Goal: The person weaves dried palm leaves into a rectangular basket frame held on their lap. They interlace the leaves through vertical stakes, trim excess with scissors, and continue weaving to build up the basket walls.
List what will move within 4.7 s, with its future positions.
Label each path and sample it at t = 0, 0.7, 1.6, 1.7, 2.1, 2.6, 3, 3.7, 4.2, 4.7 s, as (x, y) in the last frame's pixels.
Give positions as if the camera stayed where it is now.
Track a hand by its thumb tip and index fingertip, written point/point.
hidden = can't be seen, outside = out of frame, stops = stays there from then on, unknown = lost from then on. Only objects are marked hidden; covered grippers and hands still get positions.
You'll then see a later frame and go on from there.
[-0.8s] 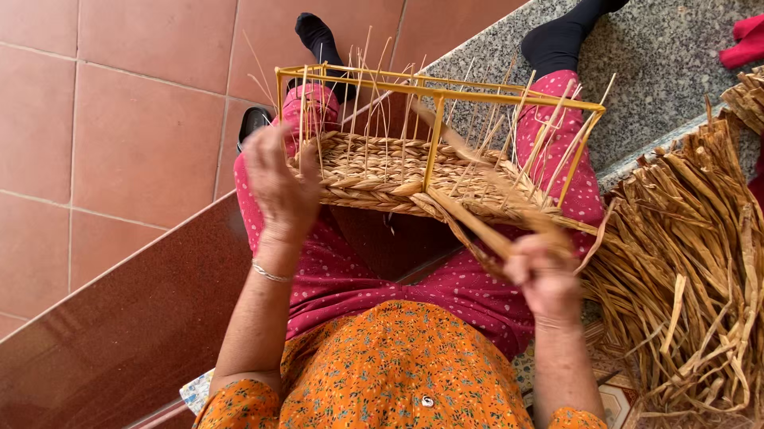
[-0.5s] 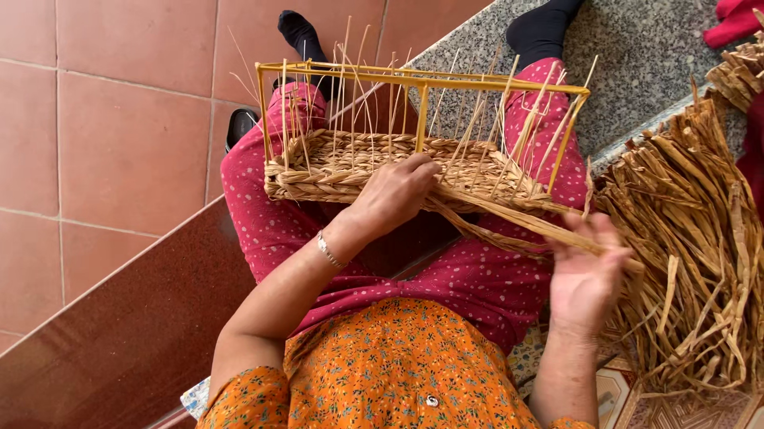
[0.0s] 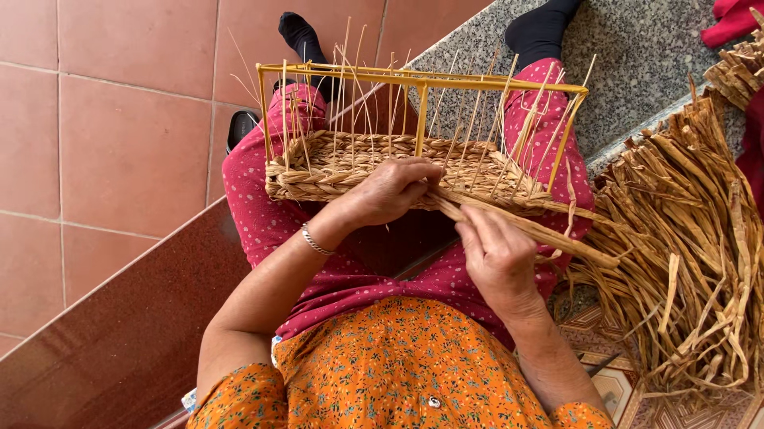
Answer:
dried palm leaf weaving strands: (507, 219) (480, 215) (482, 220) (493, 232) (504, 223) (498, 216) (498, 210) (498, 210) (484, 210) (495, 209)
left hand: (431, 186)/(443, 169) (441, 201)/(442, 180) (438, 172)/(434, 136) (435, 172)/(431, 122) (432, 171)/(425, 125) (431, 186)/(428, 180) (424, 203)/(423, 198) (432, 178)/(436, 175) (456, 210)/(454, 196) (445, 199)/(450, 186)
right hand: (457, 222)/(462, 208) (473, 193)/(481, 195) (481, 231)/(496, 232) (511, 256)/(527, 264) (586, 233)/(590, 230) (543, 202)/(547, 189) (447, 195)/(455, 190) (473, 229)/(482, 214) (495, 174)/(493, 170) (471, 182)/(493, 181)

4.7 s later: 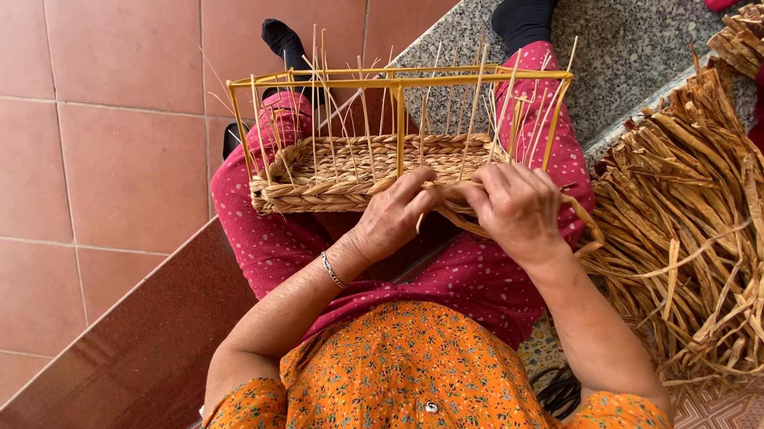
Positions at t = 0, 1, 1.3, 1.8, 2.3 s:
dried palm leaf weaving strands: (483, 212) (509, 206) (553, 202) (508, 192) (557, 206)
left hand: (432, 204)/(435, 191) (453, 177)/(465, 168) (451, 205)/(463, 184) (470, 201)/(471, 173) (446, 215)/(453, 205)
right hand: (458, 186)/(480, 183) (482, 234)/(481, 211) (477, 199)/(478, 183) (497, 186)/(493, 185) (472, 186)/(496, 185)

